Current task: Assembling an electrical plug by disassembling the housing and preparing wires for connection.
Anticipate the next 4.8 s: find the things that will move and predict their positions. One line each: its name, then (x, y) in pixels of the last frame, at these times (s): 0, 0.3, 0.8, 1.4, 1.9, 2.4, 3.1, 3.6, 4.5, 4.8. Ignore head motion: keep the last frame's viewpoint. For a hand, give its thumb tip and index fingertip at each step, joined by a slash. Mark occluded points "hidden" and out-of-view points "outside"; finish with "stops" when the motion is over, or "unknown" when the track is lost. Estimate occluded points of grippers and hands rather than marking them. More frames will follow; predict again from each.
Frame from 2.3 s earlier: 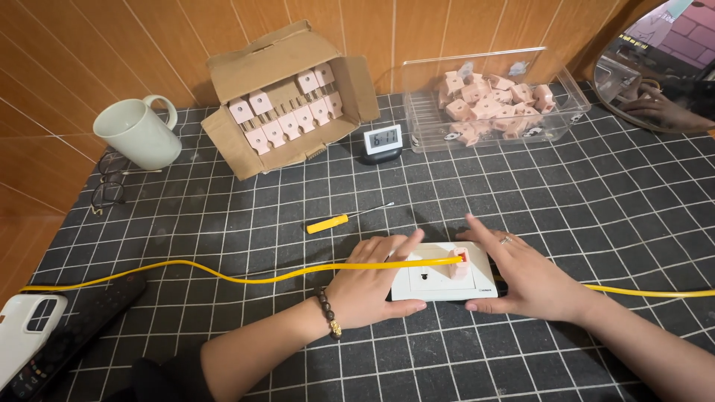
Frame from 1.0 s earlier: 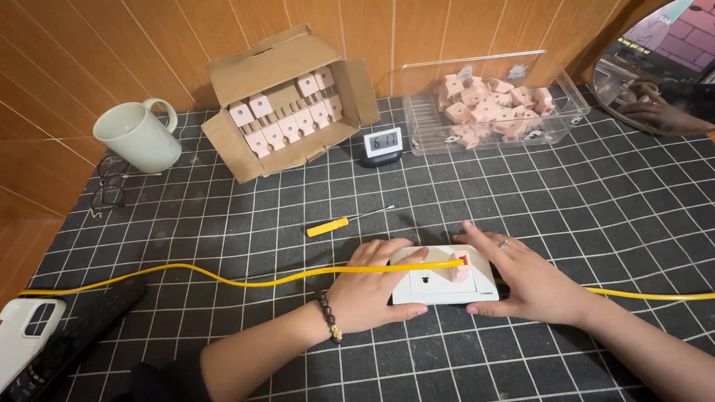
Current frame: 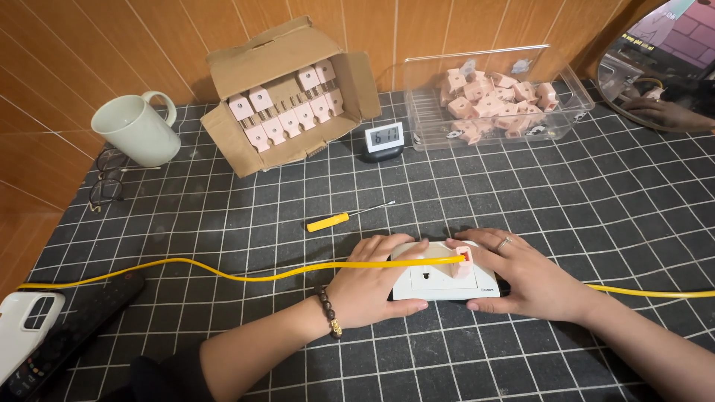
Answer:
right hand: (468, 308)/(452, 236) (471, 309)/(459, 228) (468, 308)/(457, 231) (467, 307)/(452, 238) (468, 306)/(453, 237) (468, 306)/(454, 235) (470, 308)/(459, 225) (470, 308)/(457, 229) (470, 308)/(453, 237) (472, 310)/(462, 225)

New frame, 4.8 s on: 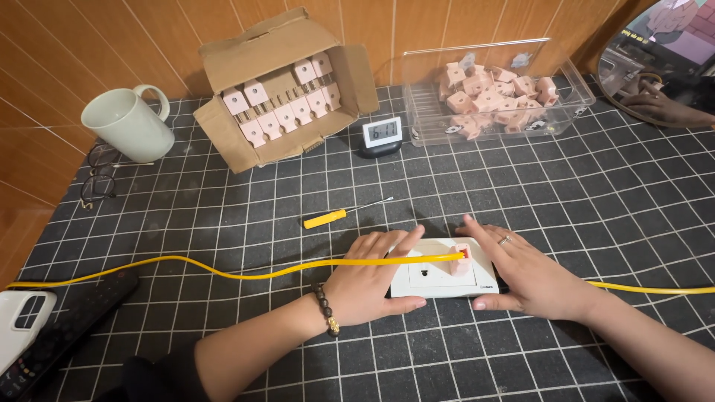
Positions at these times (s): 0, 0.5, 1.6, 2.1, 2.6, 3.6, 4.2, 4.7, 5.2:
white power socket box: (442, 268) (443, 269) (443, 271) (443, 270) (435, 286) (570, 183) (579, 187) stops
yellow-handled screwdriver: (336, 214) (336, 214) (336, 214) (336, 214) (336, 214) (336, 214) (336, 214) (336, 214) (351, 203)
yellow cable with stripped wire ends: (244, 277) (244, 277) (244, 277) (244, 277) (238, 292) (228, 269) (215, 257) (230, 255) (247, 257)
pink plug housing: (459, 259) (459, 259) (459, 259) (459, 259) (452, 303) (435, 250) (434, 234) (466, 217) (462, 223)
left hand: (418, 303)/(425, 233) (418, 302)/(426, 234) (417, 305)/(425, 240) (419, 303)/(426, 241) (430, 345)/(460, 321) (427, 305)/(441, 270) (424, 301)/(436, 255) (419, 319)/(433, 297) (334, 220)/(351, 193)
right hand: (470, 307)/(461, 222) (470, 307)/(460, 225) (469, 308)/(455, 235) (468, 308)/(457, 237) (456, 323)/(454, 253) (546, 205)/(609, 193) (498, 233)/(482, 232) (470, 214)/(453, 220) (473, 224)/(445, 206)

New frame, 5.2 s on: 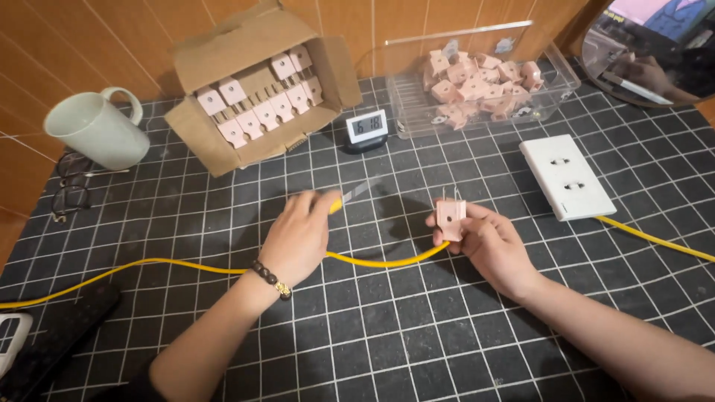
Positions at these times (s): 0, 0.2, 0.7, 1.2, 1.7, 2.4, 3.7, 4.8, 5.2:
yellow-handled screwdriver: (335, 205) (357, 214) (374, 249) (376, 237) (371, 231) (375, 232) (378, 238) (373, 237) (372, 234)
left hand: (319, 224)/(335, 195) (350, 224)/(357, 206) (375, 251)/(393, 247) (367, 245)/(381, 230) (361, 230)/(373, 224) (369, 237)/(379, 217) (375, 245)/(380, 231) (377, 243)/(382, 220) (372, 236)/(381, 218)
right hand: (461, 221)/(432, 203) (460, 224)/(431, 200) (460, 226)/(432, 200) (452, 224)/(442, 192) (446, 225)/(441, 194) (446, 225)/(443, 196) (464, 214)/(436, 191) (449, 226)/(441, 192) (449, 226)/(441, 194)

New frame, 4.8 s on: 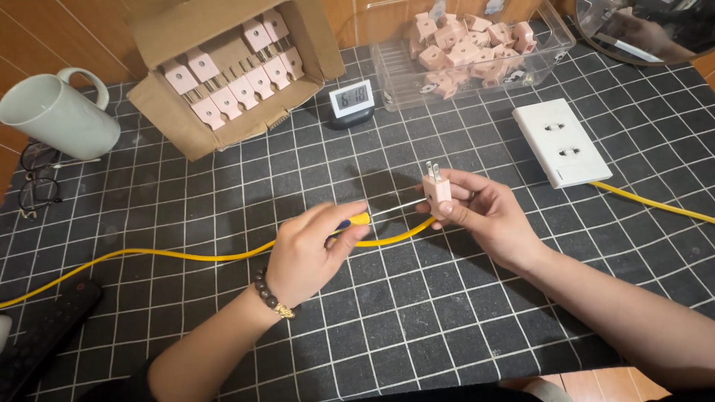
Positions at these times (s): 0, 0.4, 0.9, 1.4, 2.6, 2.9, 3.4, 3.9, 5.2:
yellow-handled screwdriver: (360, 219) (358, 215) (364, 217) (361, 218) (359, 219) (361, 218) (365, 220) (360, 222) (385, 259)
pink plug cover half: hidden hidden hidden hidden (431, 204) (434, 202) (433, 200) (443, 194) (400, 220)
left hand: (365, 225)/(369, 200) (359, 218)/(367, 198) (357, 221)/(369, 200) (351, 215)/(363, 204) (355, 215)/(361, 203) (353, 214)/(362, 200) (360, 218)/(364, 206) (364, 225)/(364, 214) (375, 260)/(393, 242)
right hand: (440, 204)/(431, 169) (440, 204)/(431, 171) (439, 208)/(430, 178) (438, 208)/(429, 178) (434, 214)/(430, 186) (434, 213)/(434, 187) (434, 208)/(428, 188) (441, 196)/(436, 191) (438, 206)/(415, 189)

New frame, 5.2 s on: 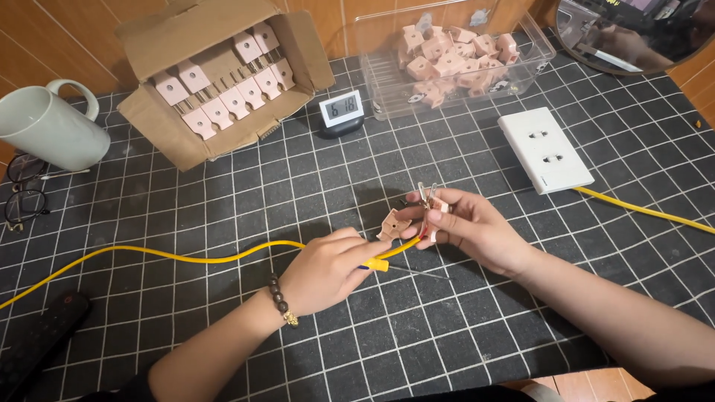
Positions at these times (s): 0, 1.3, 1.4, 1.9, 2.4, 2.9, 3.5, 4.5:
yellow-handled screwdriver: (378, 265) (371, 250) (373, 254) (384, 271) (360, 231) (358, 225) stops
pink plug housing: (438, 210) (444, 167) stops
pink plug cover half: (392, 226) (450, 187) (449, 186) (445, 181) stops
left hand: (368, 266)/(385, 248) (365, 252)/(383, 234) (367, 254)/(386, 238) (376, 268)/(393, 254) (365, 239)/(365, 212) (356, 232)/(362, 216) (350, 227)/(364, 219) (351, 228)/(360, 205)
right hand: (428, 212)/(407, 195) (435, 198)/(433, 164) (432, 198)/(422, 183) (424, 215)/(425, 205) (427, 218)/(425, 206) (436, 196)/(426, 191) (436, 196)/(428, 191) (432, 200)/(428, 193)

